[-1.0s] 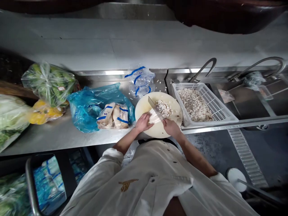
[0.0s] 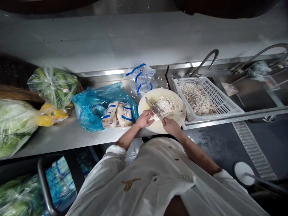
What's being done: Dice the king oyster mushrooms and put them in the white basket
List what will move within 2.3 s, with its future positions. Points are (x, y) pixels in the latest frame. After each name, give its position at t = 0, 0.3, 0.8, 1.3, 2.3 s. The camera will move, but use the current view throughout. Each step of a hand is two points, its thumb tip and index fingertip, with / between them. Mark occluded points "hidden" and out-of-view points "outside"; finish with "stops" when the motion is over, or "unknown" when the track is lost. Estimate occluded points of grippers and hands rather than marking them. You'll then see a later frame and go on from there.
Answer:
steel cleaver with black handle: (155, 110) (153, 110) (151, 114) (149, 118) (181, 118)
bunch of cut king oyster mushroom pieces: (162, 110) (161, 109) (162, 109) (162, 107) (167, 106)
left hand: (154, 121)/(154, 117) (150, 122)/(152, 118) (154, 126)/(153, 122) (152, 127)/(152, 126) (176, 118)/(174, 107)
right hand: (161, 120)/(162, 121) (160, 120)/(161, 121) (159, 123)/(160, 124) (157, 126)/(158, 128) (185, 123)/(183, 123)

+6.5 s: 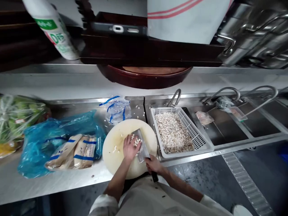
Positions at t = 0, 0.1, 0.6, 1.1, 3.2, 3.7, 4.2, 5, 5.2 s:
steel cleaver with black handle: (142, 148) (138, 152) (183, 131) (202, 129) (154, 136) (146, 138) (140, 140) (139, 146) (138, 143)
bunch of cut king oyster mushroom pieces: (135, 142) (133, 140) (178, 126) hidden hidden hidden hidden hidden hidden
king oyster mushroom: hidden hidden hidden hidden hidden (63, 156) (64, 161) (132, 145) (133, 145)
left hand: (139, 142)/(137, 136) (136, 139)/(135, 136) (179, 126)/(179, 123) (178, 133)/(178, 133) (106, 138)/(107, 137) (74, 148)/(67, 144) (78, 160)/(66, 152) (139, 157)/(132, 145) (134, 155)/(132, 146)
right hand: (143, 159)/(145, 160) (139, 160)/(141, 162) (184, 146)/(184, 148) (195, 143)/(198, 146) (159, 151)/(163, 155) unknown

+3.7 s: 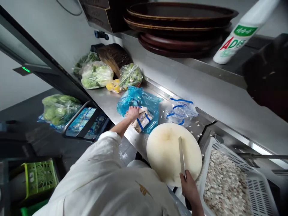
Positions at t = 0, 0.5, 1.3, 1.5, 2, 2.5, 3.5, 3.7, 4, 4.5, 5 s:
steel cleaver with black handle: (194, 163) (184, 156) (181, 160) (181, 158) (179, 155) (181, 151) (179, 155) (177, 147) (177, 148) (178, 153) (175, 149)
king oyster mushroom: (133, 114) (132, 117) (176, 153) (176, 153) (174, 152) (174, 153) (173, 155) (173, 149) (174, 150) (174, 153) (174, 151)
left hand: (140, 115)/(138, 109) (137, 123)/(135, 113) (176, 169)/(176, 153) (172, 162)/(175, 154) (171, 161)/(174, 153) (172, 159)/(174, 153) (172, 159)/(174, 152) (172, 159)/(174, 151) (171, 157)/(174, 152) stops

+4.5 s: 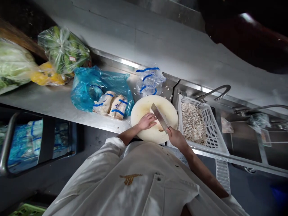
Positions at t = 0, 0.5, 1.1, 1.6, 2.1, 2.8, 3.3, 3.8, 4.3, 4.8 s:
steel cleaver with black handle: (160, 118) (157, 117) (176, 114) (173, 119) (167, 121) (160, 114) (158, 114) (159, 115) (149, 117) (145, 116)
king oyster mushroom: (157, 121) (157, 118) (160, 120) (156, 120) (154, 120) (151, 122) (151, 121) (152, 119) (151, 119) (149, 120)
left hand: (156, 124)/(157, 120) (156, 123)/(156, 119) (155, 124)/(161, 117) (149, 125)/(154, 123) (155, 122)/(159, 121) (156, 121)/(158, 121) (156, 120)/(157, 122) (150, 120)/(152, 118) (148, 126)/(148, 121) (146, 125)/(147, 121)
right hand: (166, 129)/(166, 131) (162, 127)/(162, 129) (177, 128)/(175, 128) (173, 131)/(172, 131) (170, 133)/(169, 134) (163, 124)/(163, 126) (161, 125)/(161, 127) (162, 127)/(161, 129) (156, 127)/(154, 128) (152, 125)/(152, 127)

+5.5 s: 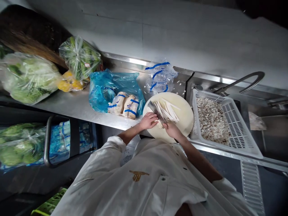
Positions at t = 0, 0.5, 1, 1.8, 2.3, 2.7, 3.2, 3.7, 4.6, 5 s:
steel cleaver with black handle: (157, 113) (164, 115) (155, 113) (179, 117) (179, 112) (193, 118) (186, 112) (175, 109) (171, 109) (168, 108)
king oyster mushroom: (163, 114) (164, 113) (163, 112) (166, 116) (168, 112) stops
left hand: (158, 123)/(159, 120) (155, 123)/(156, 120) (154, 121)/(156, 119) (167, 110)/(166, 109) (166, 111)/(155, 110) (171, 118)/(167, 103) (170, 122)/(169, 107) (169, 122)/(168, 108) (166, 122)/(166, 108) (165, 121)/(164, 109)
right hand: (165, 124)/(165, 126) (171, 127)/(171, 130) (163, 125)/(163, 128) (185, 124)/(182, 131) (185, 127)/(182, 125) (194, 130)/(192, 132) (190, 125)/(189, 128) (182, 120)/(181, 122) (176, 120)/(176, 122) (174, 120)/(174, 123)

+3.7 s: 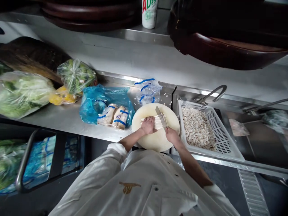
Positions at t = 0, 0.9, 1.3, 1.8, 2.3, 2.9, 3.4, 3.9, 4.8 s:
steel cleaver with black handle: (161, 118) (158, 118) (154, 118) (155, 119) (156, 120) (152, 120) (149, 122) (147, 121) (143, 123)
left hand: (157, 131)/(156, 118) (154, 132)/(153, 118) (153, 131)/(152, 119) (151, 131)/(153, 126) (150, 132)/(151, 130) (149, 129)/(149, 127) (147, 127)/(148, 125) (144, 128)/(146, 125) (141, 132)/(143, 130)
right hand: (168, 128)/(167, 131) (162, 129)/(162, 131) (160, 129)/(161, 132) (158, 129)/(159, 132) (159, 132)/(160, 135) (156, 131)/(157, 134) (153, 133)/(154, 135) (150, 133)/(152, 135) (147, 135)/(149, 137)

